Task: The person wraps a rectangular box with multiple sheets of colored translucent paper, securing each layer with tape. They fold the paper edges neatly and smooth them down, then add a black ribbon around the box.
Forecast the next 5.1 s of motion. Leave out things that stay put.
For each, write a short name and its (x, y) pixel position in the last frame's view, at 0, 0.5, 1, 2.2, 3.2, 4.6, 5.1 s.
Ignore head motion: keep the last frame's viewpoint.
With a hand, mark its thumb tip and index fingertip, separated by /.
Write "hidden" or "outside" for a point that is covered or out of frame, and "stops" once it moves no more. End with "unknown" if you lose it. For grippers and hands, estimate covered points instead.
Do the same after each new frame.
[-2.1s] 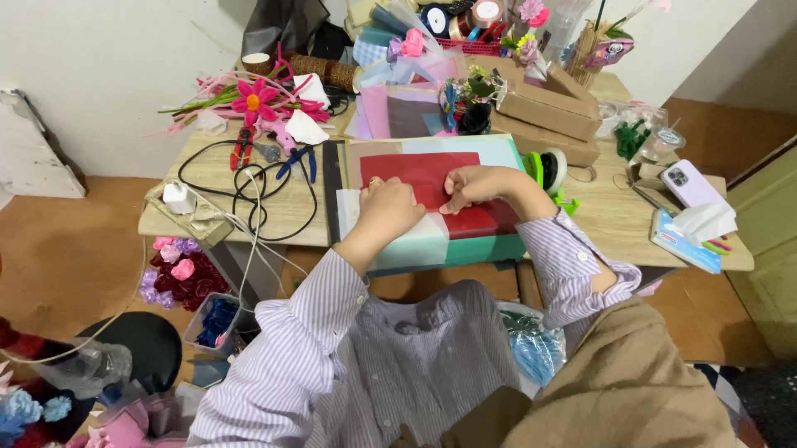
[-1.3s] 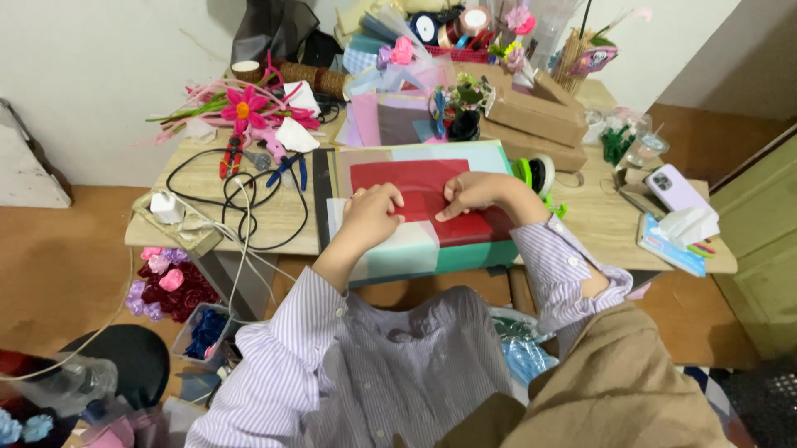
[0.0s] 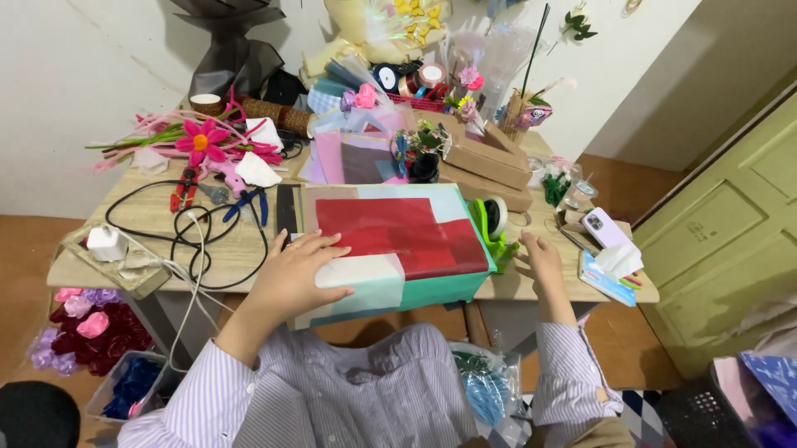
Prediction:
strip of clear tape: (514, 230) (508, 260) (525, 270) (370, 191) (369, 187) (372, 199) (371, 202)
left hand: (349, 290)/(348, 253) (349, 289)/(345, 254) (364, 232)/(356, 217) (364, 200)/(362, 194) (356, 190)/(359, 186) (360, 200)/(355, 203) (354, 203)/(356, 204)
right hand: (520, 230)/(526, 238) (507, 264)/(504, 275) (528, 276)/(523, 280) (380, 195)/(382, 194) (382, 191)/(377, 180) (378, 202)/(391, 190) (378, 205)/(393, 191)

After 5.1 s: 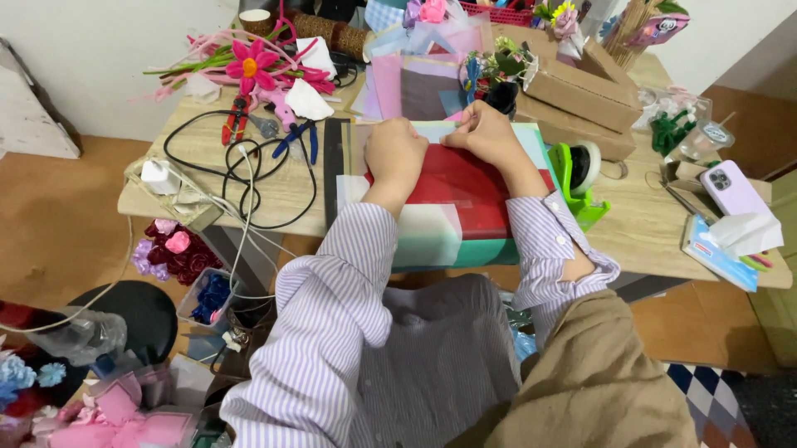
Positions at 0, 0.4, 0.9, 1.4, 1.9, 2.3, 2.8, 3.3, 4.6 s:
strip of clear tape: hidden hidden hidden hidden (597, 160) (592, 180) (587, 219) (578, 238) (381, 158)
left hand: (414, 141)/(416, 143) (400, 135)/(393, 128) (420, 142)/(399, 120) (381, 177)/(390, 169) (353, 203)/(364, 183) (358, 205)/(370, 189) (356, 205)/(371, 185) (357, 200)/(371, 187) (383, 151)/(388, 146)
right hand: (441, 144)/(461, 128) (442, 144)/(459, 128) (444, 145)/(457, 130) (453, 144)/(459, 129) (601, 166)/(593, 165) (595, 185)/(593, 189) (588, 221)/(583, 240) (579, 238)/(574, 247) (388, 172)/(385, 174)

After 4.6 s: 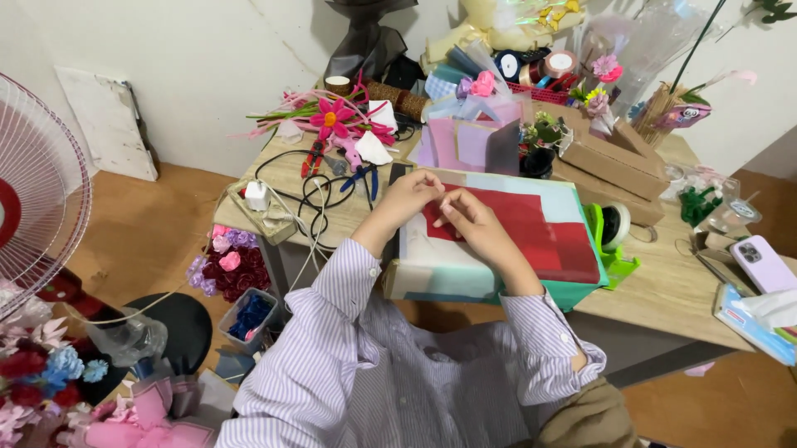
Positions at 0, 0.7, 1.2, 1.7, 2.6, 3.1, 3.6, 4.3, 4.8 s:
strip of clear tape: (442, 195) (426, 207) (426, 210) (426, 207) (427, 207) hidden hidden hidden hidden
left hand: (442, 191)/(445, 187) (424, 196)/(428, 196) (425, 199)/(427, 200) (428, 194)/(419, 175) (425, 191)/(419, 174) (422, 238)/(419, 212) (400, 241)/(383, 208) (408, 207)/(401, 186) (524, 261)/(521, 237)
right hand: (446, 208)/(443, 209) (439, 212)/(429, 219) (428, 214)/(429, 221) (430, 218)/(434, 229) (442, 241)/(439, 217) (495, 241)/(497, 217) (564, 251)/(591, 226) (587, 266)/(600, 237) (578, 269)/(576, 251)

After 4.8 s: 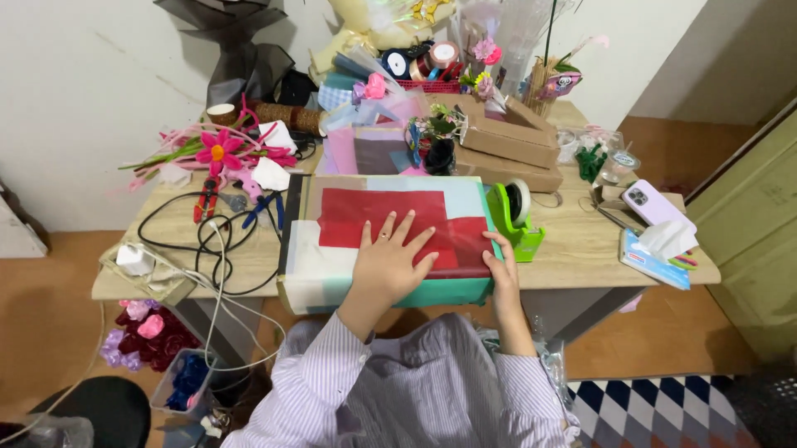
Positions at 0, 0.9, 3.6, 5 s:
gray-blue paper sheet: hidden hidden (422, 183) (388, 142)
bright pink paper sheet: (413, 171) (413, 171) (386, 168) (348, 155)
left hand: (434, 257)/(430, 232) (286, 286)/(294, 262) (375, 131)/(373, 131) (333, 103)/(334, 100)
right hand: (486, 252)/(483, 234) (496, 270)/(482, 253) unknown

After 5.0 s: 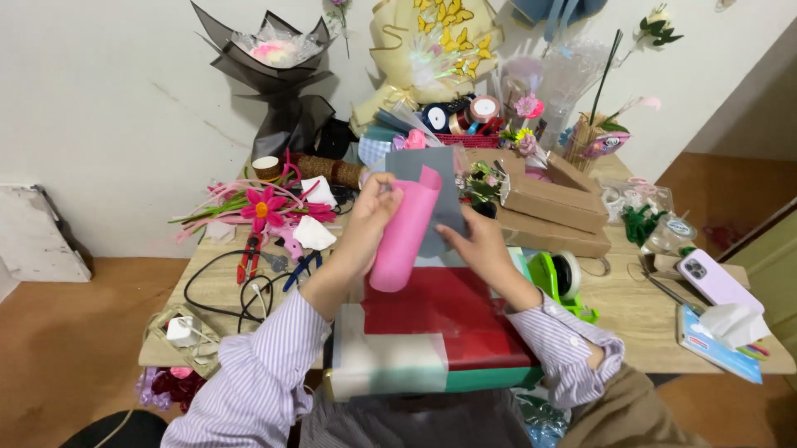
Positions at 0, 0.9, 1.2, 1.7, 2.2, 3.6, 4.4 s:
gray-blue paper sheet: (431, 197) (484, 296) (473, 281) (473, 284) (469, 285) (470, 316) (468, 290)
bright pink paper sheet: (403, 231) (234, 392) (280, 428) (550, 423) (526, 377) (509, 234) (530, 276)
left hand: (397, 191)/(397, 186) (171, 380)/(193, 350) (220, 407)/(229, 375) (479, 348)/(481, 350) (495, 306)/(493, 307) (479, 352)/(482, 313) (472, 321)/(468, 291)
right hand: (440, 227)/(449, 205) (545, 320)/(504, 309) (540, 309)/(496, 300) (520, 326)/(498, 310) (526, 351)/(528, 308) (516, 262)/(524, 239) (540, 304)/(526, 269)

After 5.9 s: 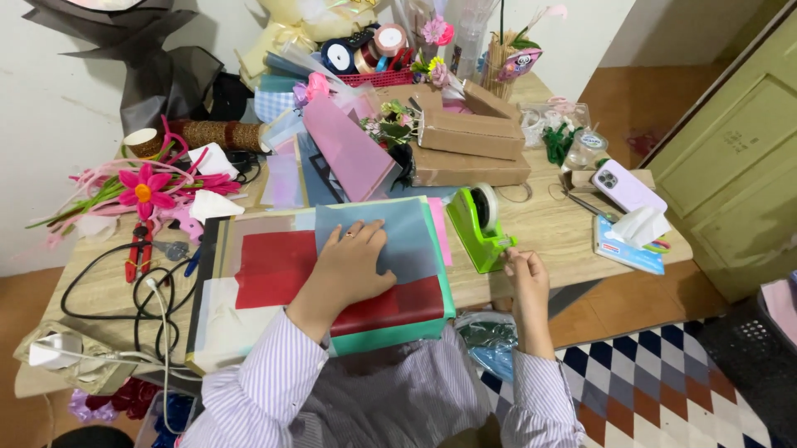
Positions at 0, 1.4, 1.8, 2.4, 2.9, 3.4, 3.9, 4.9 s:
strip of clear tape: (507, 246) (502, 265) (460, 223) (429, 216) (430, 220) (432, 219) (430, 221) hidden
left hand: (389, 276)/(386, 246) (423, 265)/(420, 220) (426, 263)/(422, 221) (421, 204)/(426, 208) (420, 208)/(426, 212) (423, 209)/(428, 214) (422, 209)/(425, 199) (421, 260)/(406, 219)
right hand: (513, 255)/(512, 262) (505, 262)/(499, 270) (471, 230)/(466, 227) (434, 227)/(428, 229) (430, 230)/(434, 220) (432, 228)/(438, 230) (432, 233)/(449, 243) (513, 213)/(516, 215)

